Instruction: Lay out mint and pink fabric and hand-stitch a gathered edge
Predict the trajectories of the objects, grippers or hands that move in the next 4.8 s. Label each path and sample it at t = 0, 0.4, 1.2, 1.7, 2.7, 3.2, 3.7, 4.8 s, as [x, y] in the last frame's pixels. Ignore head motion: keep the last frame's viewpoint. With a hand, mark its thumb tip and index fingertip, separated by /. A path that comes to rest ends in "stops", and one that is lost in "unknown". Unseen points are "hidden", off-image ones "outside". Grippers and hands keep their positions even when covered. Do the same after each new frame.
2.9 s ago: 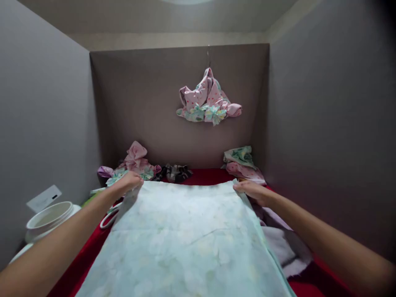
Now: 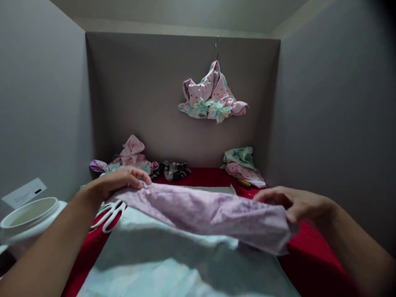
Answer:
lilac-pink satin fabric: [204, 214] [204, 252] [195, 244] [201, 263] [186, 220] [194, 197] [203, 213] [184, 247]
left hand: [141, 195]/[148, 192] [150, 201]/[154, 200] unknown
right hand: [286, 220]/[251, 204] [257, 222]/[258, 224] [295, 207]/[283, 202] [270, 229]/[266, 225] [252, 180]/[260, 190] [300, 102]/[296, 114] [290, 153]/[282, 159] [257, 246]/[256, 241]

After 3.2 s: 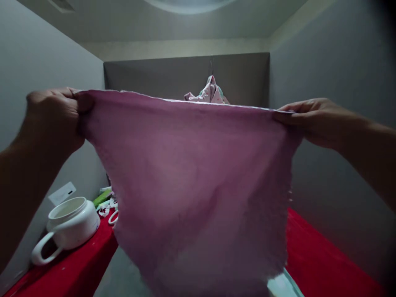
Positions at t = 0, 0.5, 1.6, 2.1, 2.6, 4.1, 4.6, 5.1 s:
lilac-pink satin fabric: [195, 194] [200, 203] [190, 240] [195, 245] [197, 232] [190, 230] [194, 222] [198, 218]
right hand: [275, 114]/[274, 123] [268, 155]/[266, 160] [255, 239]/[254, 235] [246, 218]/[255, 223] [234, 188]/[236, 193] [228, 187]/[230, 188] [233, 186]/[233, 189] [233, 185]/[233, 189]

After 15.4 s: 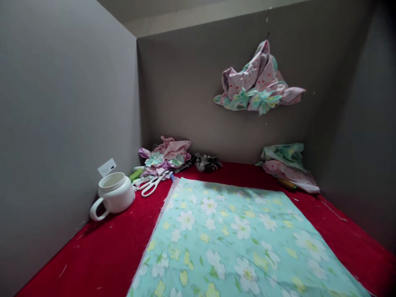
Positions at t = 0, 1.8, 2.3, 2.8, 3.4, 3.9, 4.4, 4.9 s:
mint floral fabric: [235, 243] hidden [230, 266] [254, 250] [265, 219] [274, 212] [270, 213] [268, 213]

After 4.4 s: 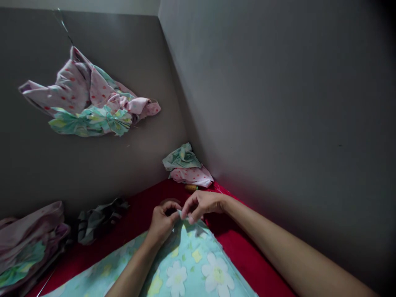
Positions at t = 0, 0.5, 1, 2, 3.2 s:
mint floral fabric: [176, 268] [175, 270] [172, 268] [174, 269] outside
left hand: [180, 214]/[181, 214] [178, 216]/[176, 218] [180, 209]/[181, 211] [178, 211]/[183, 210] outside
right hand: [191, 225]/[184, 219] [189, 205]/[193, 207] [182, 206]/[184, 206] [182, 203]/[182, 205] [188, 209]/[190, 207]

